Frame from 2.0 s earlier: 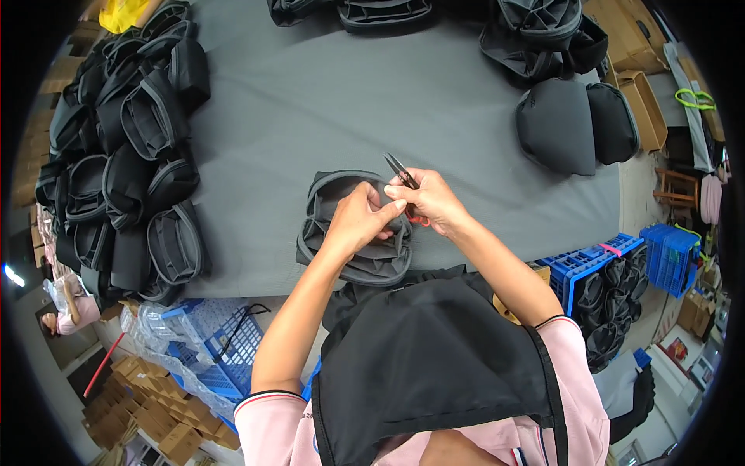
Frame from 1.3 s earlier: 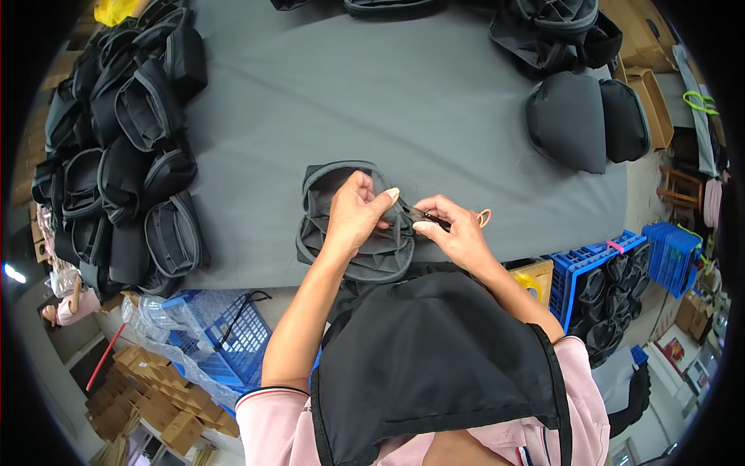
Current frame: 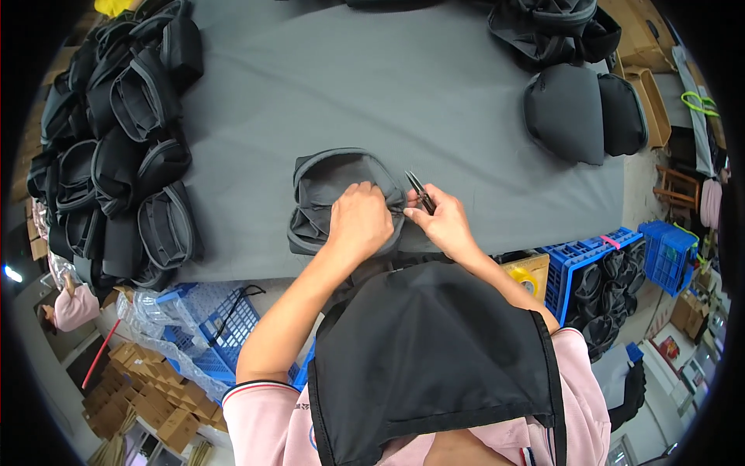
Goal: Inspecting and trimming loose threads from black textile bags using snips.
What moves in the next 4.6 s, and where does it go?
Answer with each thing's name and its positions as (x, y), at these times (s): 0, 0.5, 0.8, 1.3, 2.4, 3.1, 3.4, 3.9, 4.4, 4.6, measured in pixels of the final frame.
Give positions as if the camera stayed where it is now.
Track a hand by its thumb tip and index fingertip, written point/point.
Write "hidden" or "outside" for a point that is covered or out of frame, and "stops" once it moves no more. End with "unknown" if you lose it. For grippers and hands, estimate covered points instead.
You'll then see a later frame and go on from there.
black thread snips with orange loop: (423, 196) (427, 187) (426, 203) (418, 202) (407, 191) (423, 211) (429, 210) (434, 236) (434, 240) (427, 237)
black zippered fabric pouch: (346, 204) (347, 202) (345, 202) (348, 202) (344, 209) (362, 228) (362, 232) (365, 227) stops
left hand: (383, 208)/(373, 202) (388, 195)/(370, 196) (391, 191)/(376, 192) (394, 190)/(380, 190) (410, 224)/(393, 209) (404, 233)/(399, 208) (405, 240)/(403, 213) (398, 211)/(393, 208) (397, 211)/(397, 203) (394, 210)/(389, 205)
right hand: (407, 209)/(412, 202) (407, 203)/(407, 196) (421, 209)/(424, 193) (425, 211)/(420, 198) (404, 191)/(399, 180) (420, 219)/(422, 199) (427, 216)/(427, 202) (433, 243)/(433, 224) (430, 244)/(429, 232) (426, 241)/(425, 229)

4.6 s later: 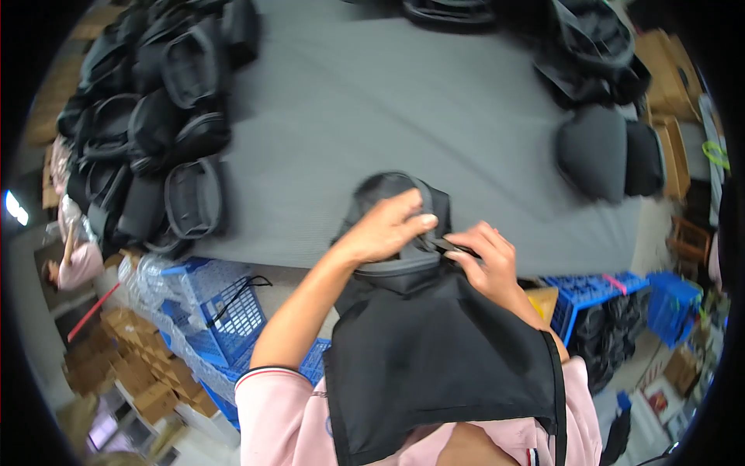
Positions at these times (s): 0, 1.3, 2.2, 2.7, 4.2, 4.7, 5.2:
black thread snips with orange loop: (455, 248) (615, 207) (599, 202) (560, 211) (456, 200) (471, 220) (460, 210)
black zippered fabric pouch: (396, 228) (106, 115) stops
black zippered fabric pouch: (591, 153) (591, 153) (580, 149) (493, 97) (371, 176) stops
left hand: (428, 219)/(422, 215) (145, 123)/(112, 112) (536, 131)/(519, 120) (502, 159)/(505, 145) (417, 189)/(407, 195) (422, 189)/(409, 203) (424, 190)/(410, 203)
right hand: (454, 252)/(455, 240) (618, 192)/(619, 182) (591, 187)/(603, 184) (552, 198)/(542, 189) (431, 199)/(434, 203) (455, 223)/(463, 204) (453, 215)/(457, 196)

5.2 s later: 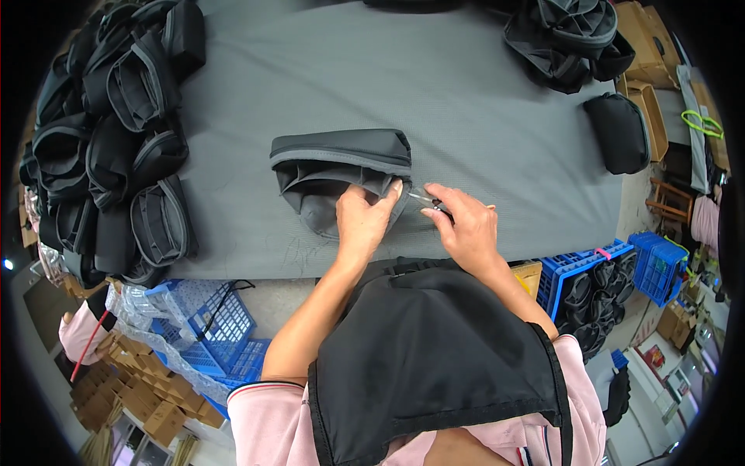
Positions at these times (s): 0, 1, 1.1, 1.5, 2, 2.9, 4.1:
black thread snips with orange loop: (435, 204) (429, 219) (425, 220) (417, 224) (422, 216) (396, 200) (413, 228)
left hand: (396, 184)/(382, 198) (401, 178)/(381, 198) (402, 176)/(383, 194) (401, 176)/(385, 189) (388, 204)/(378, 201) (357, 227)/(352, 221) (394, 237)/(388, 221)
right hand: (429, 210)/(432, 189) (424, 224)/(425, 205) (421, 228)/(422, 209) (413, 232)/(418, 216) (406, 222)/(408, 202) (380, 202)/(387, 193) (423, 234)/(421, 217)

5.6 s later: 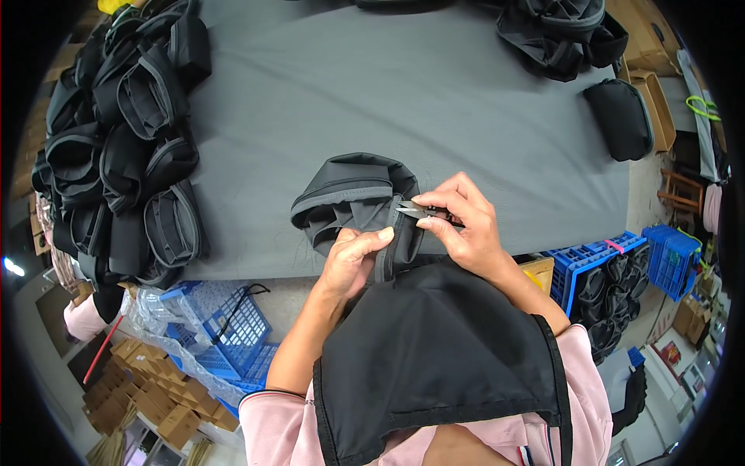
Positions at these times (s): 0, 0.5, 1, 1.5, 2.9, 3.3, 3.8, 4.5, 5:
black thread snips with orange loop: (426, 212) (447, 214) (428, 169) (449, 192) (426, 201) (423, 196) (411, 192) (423, 185) (421, 199)
black zippered fabric pouch: (359, 210) (348, 198) (349, 194) (351, 208) (350, 198) (341, 207) (334, 207) (350, 202) (350, 201)
left hand: (383, 234)/(398, 232) (355, 184)/(378, 180) (405, 193)/(385, 191) (401, 180)/(384, 184) (398, 175)/(374, 181) (373, 200)/(364, 196) (372, 209)/(363, 205) (391, 184)/(374, 190) (393, 180)/(377, 188)
right hand: (423, 219)/(420, 200) (426, 224)/(435, 198) (404, 174)/(411, 164) (425, 189)/(432, 176) (409, 209)/(418, 196) (397, 209)/(405, 208) (392, 209)/(398, 205) (404, 195)/(407, 195) (428, 203)/(423, 187)

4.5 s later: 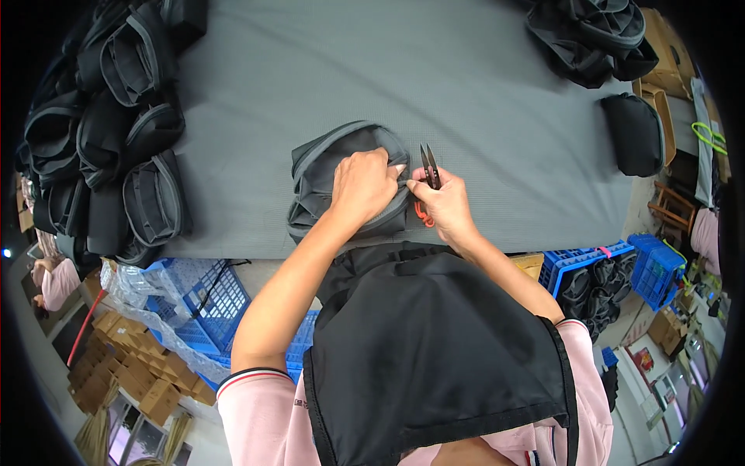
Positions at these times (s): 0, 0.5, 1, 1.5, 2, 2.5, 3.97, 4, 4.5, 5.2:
black thread snips with orange loop: (431, 172) (430, 188) (426, 181) (424, 173) (416, 147) (471, 158) (445, 199) (446, 200) (436, 239) (466, 244)
black zippered fabric pouch: (349, 183) (350, 182) (352, 181) (351, 181) (353, 194) (360, 193) (375, 224) (374, 224) (380, 227) (386, 207)
left hand: (396, 168)/(377, 173) (399, 164)/(380, 170) (400, 164)/(381, 170) (398, 164)/(380, 171) (416, 202)/(396, 191) (422, 198)/(400, 182) (411, 233)/(406, 217) (408, 219)/(404, 212) (404, 194)/(405, 196) (407, 207)/(403, 205)
right hand: (409, 181)/(412, 181) (436, 194)/(434, 176) (430, 190)/(428, 173) (427, 181)/(432, 169) (397, 170)/(416, 158) (450, 168)/(462, 152) (440, 209)/(440, 192) (443, 210)/(443, 192) (432, 246)/(435, 225) (453, 242)/(461, 230)

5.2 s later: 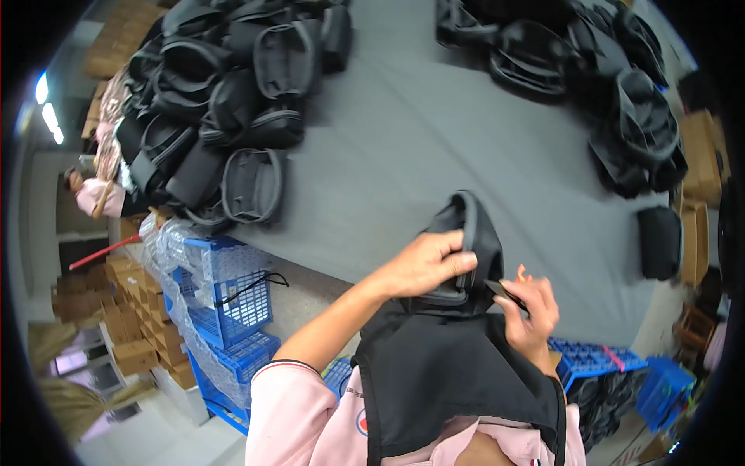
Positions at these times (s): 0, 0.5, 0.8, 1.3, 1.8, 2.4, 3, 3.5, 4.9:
black thread snips with orange loop: (508, 296) (507, 270) (576, 247) (666, 277) (538, 314) (524, 260) (498, 247) (495, 258) (489, 251)
black zippered fabric pouch: (459, 254) (324, 160) (315, 151) stops
black zippered fabric pouch: (659, 242) (659, 242) (659, 242) (655, 237) (546, 247) (455, 224) (422, 226) (419, 221) (419, 229)
left hand: (475, 256)/(469, 258) (334, 195)/(326, 175) (310, 214)/(304, 175) (387, 186)/(390, 149) (535, 271)/(553, 270) (482, 261)/(479, 247) (475, 253)/(458, 248) (471, 242)/(460, 236) (466, 251)/(458, 248)
right hand: (498, 294)/(507, 284) (499, 273)/(508, 257) (570, 234)/(568, 233) (665, 259)/(672, 256) (544, 313)/(546, 301) (503, 258)/(510, 253) (478, 250)/(479, 249) (487, 256)/(493, 245) (498, 260)/(502, 252)

